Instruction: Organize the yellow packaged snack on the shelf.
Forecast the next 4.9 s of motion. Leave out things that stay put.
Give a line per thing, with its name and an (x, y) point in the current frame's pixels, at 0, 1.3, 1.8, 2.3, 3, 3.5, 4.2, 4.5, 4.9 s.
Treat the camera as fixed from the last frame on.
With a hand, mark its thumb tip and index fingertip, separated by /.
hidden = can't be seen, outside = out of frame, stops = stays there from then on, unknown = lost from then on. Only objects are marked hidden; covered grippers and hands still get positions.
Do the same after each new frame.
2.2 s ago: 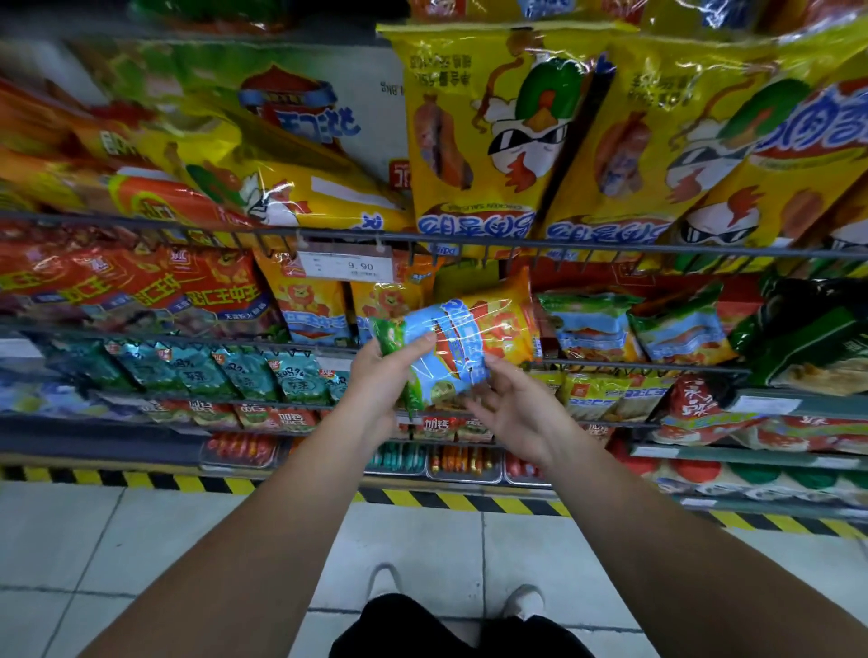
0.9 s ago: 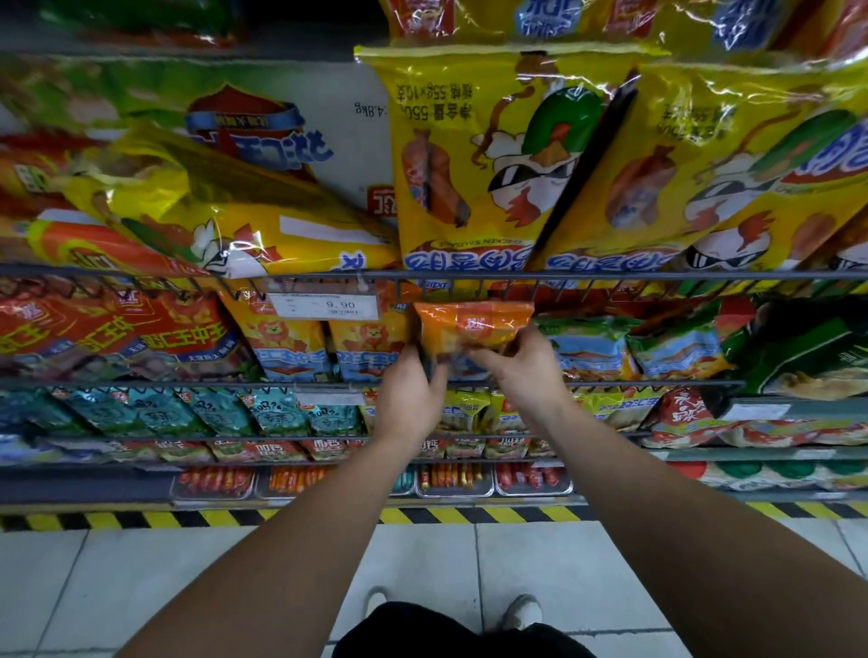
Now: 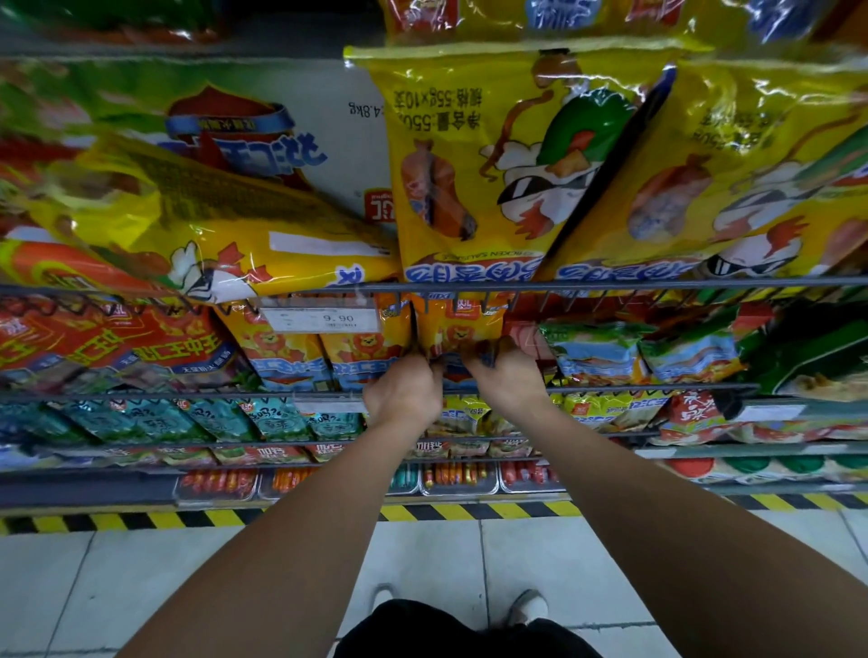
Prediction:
orange and blue lion snack pack: (594, 353) (594, 353) (605, 356) (567, 353) (563, 400) (592, 380) (552, 354) (552, 335) (555, 337)
left hand: (437, 354)/(427, 380) (617, 364)/(594, 301) (609, 363)/(595, 308) (589, 362)/(546, 338) (549, 432)/(520, 408) (581, 412)/(565, 374) (554, 371)/(534, 342) (548, 353)/(529, 342) (547, 354)/(525, 370)
right hand: (464, 347)/(486, 354) (660, 389)/(661, 387) (630, 400)/(632, 390) (595, 388)/(579, 394) (598, 418)/(595, 398) (607, 421)/(631, 371) (570, 381)/(599, 348) (570, 347)/(594, 314) (566, 350)/(595, 341)

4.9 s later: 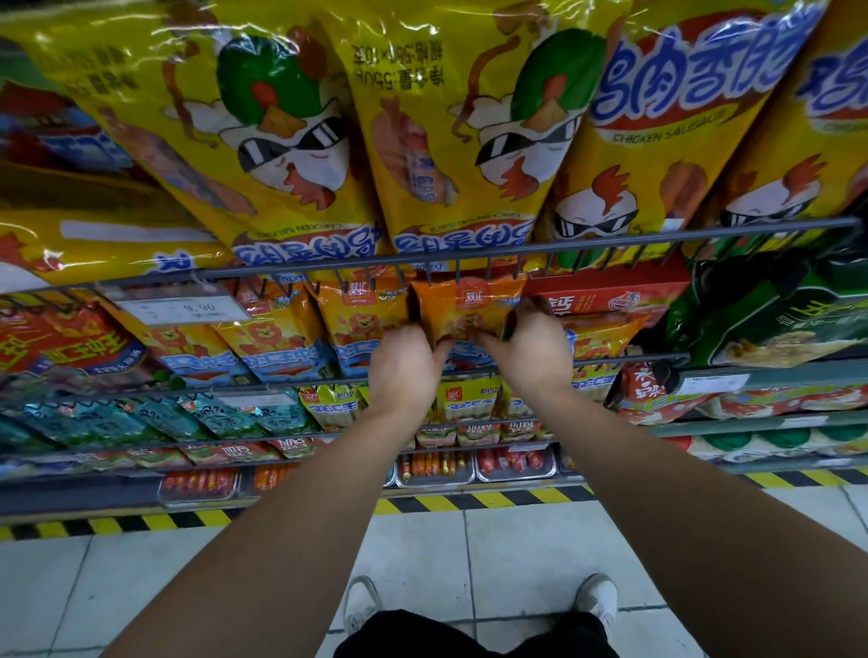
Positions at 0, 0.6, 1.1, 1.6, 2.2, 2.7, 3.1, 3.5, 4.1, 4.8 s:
orange and blue lion snack pack: (599, 335) (599, 335) (561, 344) (580, 342) (657, 343) (681, 349) (679, 355) (667, 328) (636, 303) (621, 310)
left hand: (452, 334)/(429, 352) (440, 335)/(434, 363) (448, 358)/(433, 356) (478, 362)/(472, 361) (592, 375)/(581, 301) (615, 383)/(597, 343) (631, 386)/(625, 354) (618, 354)/(608, 321) (610, 323)/(573, 307) (588, 334)/(564, 344)
right hand: (471, 329)/(506, 318) (530, 350)/(548, 308) (570, 346)/(573, 305) (587, 339)/(592, 304) (638, 356)/(627, 325) (660, 387)/(657, 366) (639, 386)/(674, 350) (665, 341)/(684, 307) (640, 320)/(651, 290) (631, 329)/(638, 332)

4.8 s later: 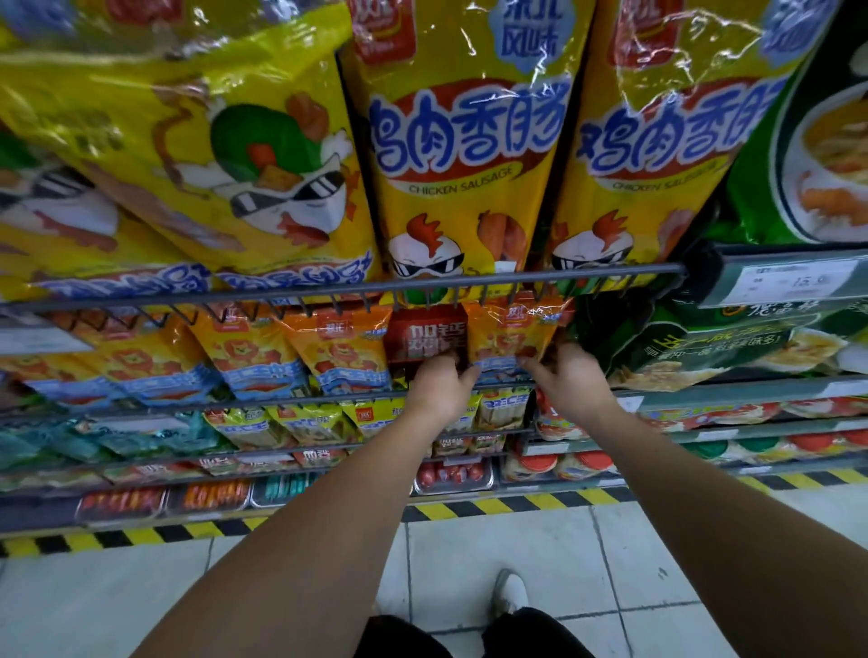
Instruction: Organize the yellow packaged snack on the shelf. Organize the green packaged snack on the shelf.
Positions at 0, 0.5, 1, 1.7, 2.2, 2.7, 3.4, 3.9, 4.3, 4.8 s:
yellow chicken sausage bag: (237, 170) (237, 170) (237, 170) (237, 170) (237, 170) (237, 170) (237, 170) (237, 170) (237, 170) (213, 205)
left hand: (479, 360)/(462, 368) (447, 349)/(438, 341) (481, 289)/(472, 272) (507, 202)/(356, 78) (468, 190)/(371, 85) (457, 179)/(361, 73) (453, 241)/(382, 103) (168, 293)/(118, 216) (21, 215)/outside outside
right hand: (520, 356)/(531, 358) (537, 349)/(558, 348) (663, 279)/(692, 252) (659, 141)/(802, 25) (670, 139)/(786, 52) (675, 145)/(775, 71) (522, 191)/(565, 72) (283, 278)/(254, 206) (125, 227)/(30, 59) (127, 189)/(109, 26)

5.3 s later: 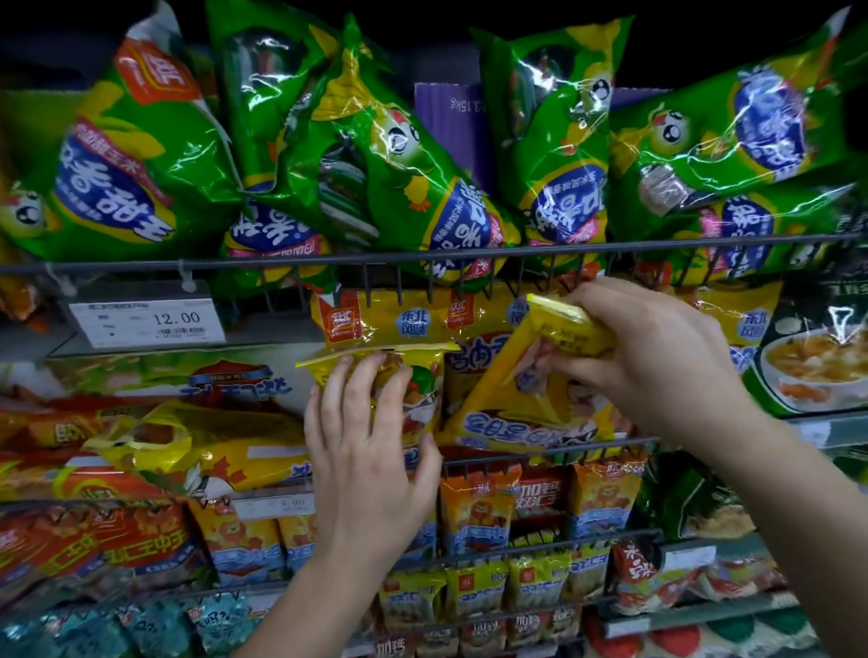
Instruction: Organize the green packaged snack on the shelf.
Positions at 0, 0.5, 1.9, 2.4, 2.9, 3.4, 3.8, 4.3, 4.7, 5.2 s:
yellow chicken sausage bag: (536, 387) (604, 374) (568, 357) (530, 346) (511, 381) (511, 376) (510, 377) stops
yellow chicken sausage bag: (400, 380) (400, 380) (400, 380) (400, 380) (400, 380) (400, 380) (400, 380) (400, 380) (400, 380) (403, 411)
left hand: (424, 431)/(400, 375) (498, 429)/(460, 378) (607, 379)/(555, 319) (542, 355)/(517, 282) (512, 376)/(488, 314) (507, 353)/(484, 314) (513, 349)/(481, 300) (473, 384)/(459, 327) (404, 406)/(366, 331) (405, 414)/(380, 337)
right hand: (533, 363)/(556, 318) (678, 332)/(679, 326) (621, 441)/(610, 396) (543, 403)/(561, 375) (524, 422)/(541, 396) (524, 422)/(519, 360) (532, 429)/(526, 366) (531, 436)/(530, 375) (513, 457)/(511, 402) (481, 473)/(477, 419)

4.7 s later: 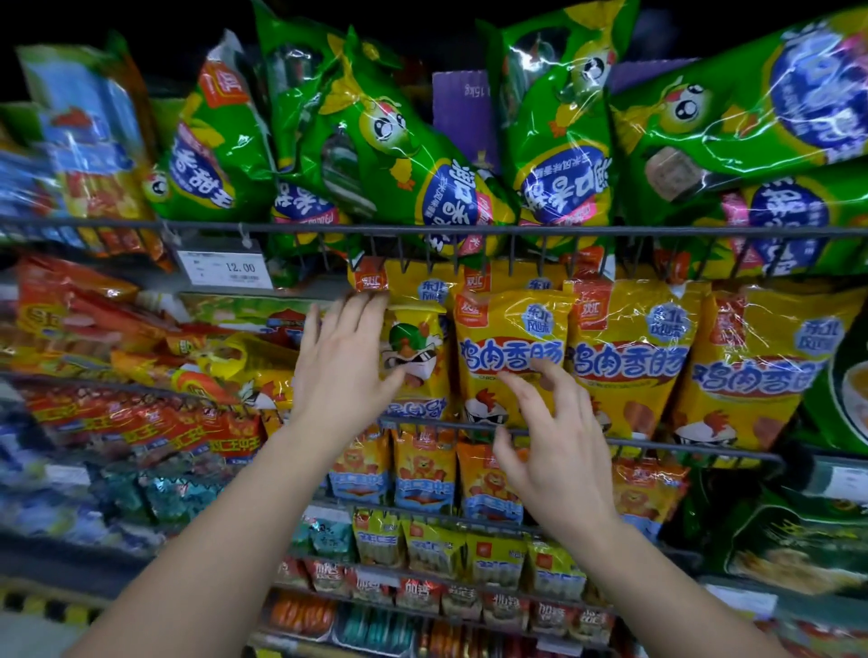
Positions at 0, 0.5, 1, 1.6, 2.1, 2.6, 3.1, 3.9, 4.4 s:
yellow chicken sausage bag: (404, 364) (400, 366) (375, 363) (374, 357) (366, 344) (404, 375) (414, 357) (378, 339) (394, 353)
left hand: (407, 364)/(382, 295) (407, 371)/(396, 302) (395, 359)/(372, 326) (390, 344)/(375, 309) (361, 350)/(346, 295) (356, 366)/(333, 331) (370, 400)/(376, 374) (389, 393)/(359, 355) (403, 393)/(379, 364)
right hand: (501, 428)/(507, 377) (466, 436)/(471, 388) (421, 426)/(442, 384) (415, 415)/(450, 372) (428, 410)/(480, 381) (451, 416)/(483, 385) (425, 349)/(462, 303) (356, 315)/(367, 274) (382, 333)/(386, 295)

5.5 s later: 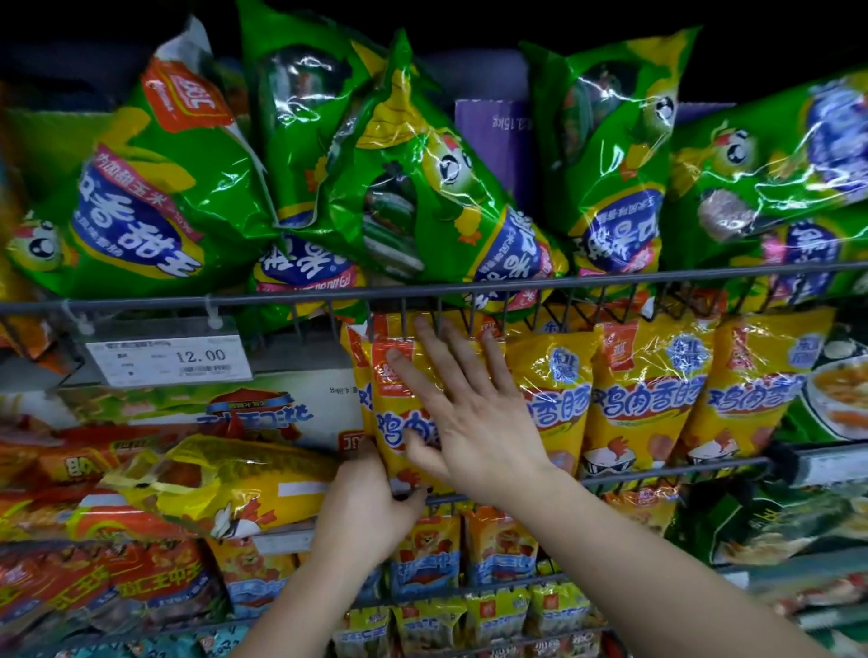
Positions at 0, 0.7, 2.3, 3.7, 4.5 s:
yellow chicken sausage bag: (414, 414) (411, 414) (450, 420) stops
yellow chicken sausage bag: (231, 486) (231, 486) (233, 493) (203, 514) (263, 489)
left hand: (426, 473)/(398, 449) (422, 480)/(385, 453) (226, 522)/(246, 449) (161, 556)/(146, 508) (208, 591)/(219, 491)
right hand: (409, 426)/(399, 347) (408, 427)/(402, 351) (322, 532)/(326, 488) (223, 586)/(300, 493) (258, 532)/(371, 492)

